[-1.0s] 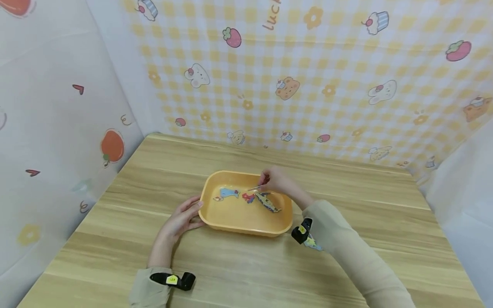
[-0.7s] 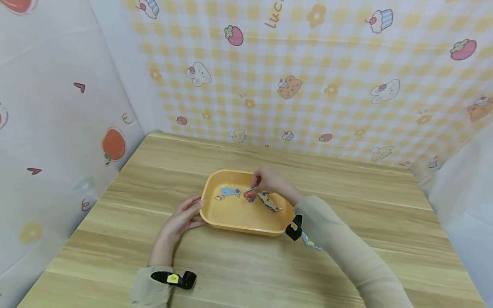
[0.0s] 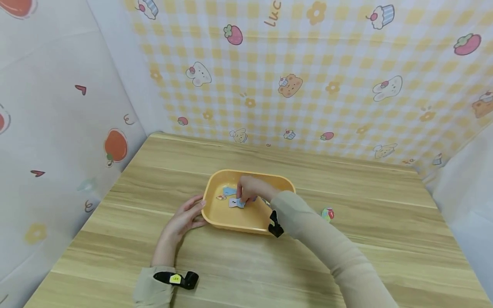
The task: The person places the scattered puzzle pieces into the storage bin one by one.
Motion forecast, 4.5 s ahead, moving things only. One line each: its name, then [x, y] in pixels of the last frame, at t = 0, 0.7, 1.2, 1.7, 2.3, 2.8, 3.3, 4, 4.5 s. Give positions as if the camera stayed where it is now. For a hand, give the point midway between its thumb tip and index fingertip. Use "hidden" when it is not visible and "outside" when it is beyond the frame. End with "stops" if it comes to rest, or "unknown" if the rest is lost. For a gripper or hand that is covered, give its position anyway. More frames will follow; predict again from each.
green and red puzzle piece: [328, 214] [328, 214] [328, 214] [328, 214] [326, 216] [327, 216] [332, 217] [310, 195] [284, 192]
right hand: [238, 202] [240, 191] [263, 185] [295, 186] [322, 208] [325, 218] [334, 218] [314, 197] [286, 192]

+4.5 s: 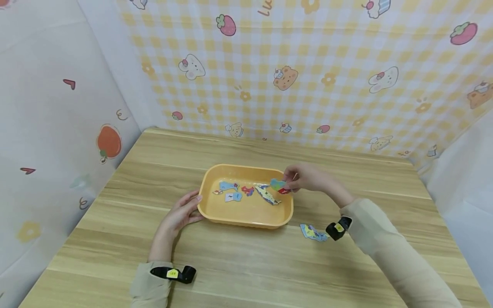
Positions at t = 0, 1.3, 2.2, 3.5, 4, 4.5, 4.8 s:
green and red puzzle piece: [280, 186] [253, 203] stops
blue and yellow puzzle piece: [313, 233] [313, 233] [313, 233] [310, 230] [310, 227] [297, 211] [281, 202]
right hand: [283, 186] [255, 198] [290, 186] [308, 235] [309, 233] [296, 218] [281, 208]

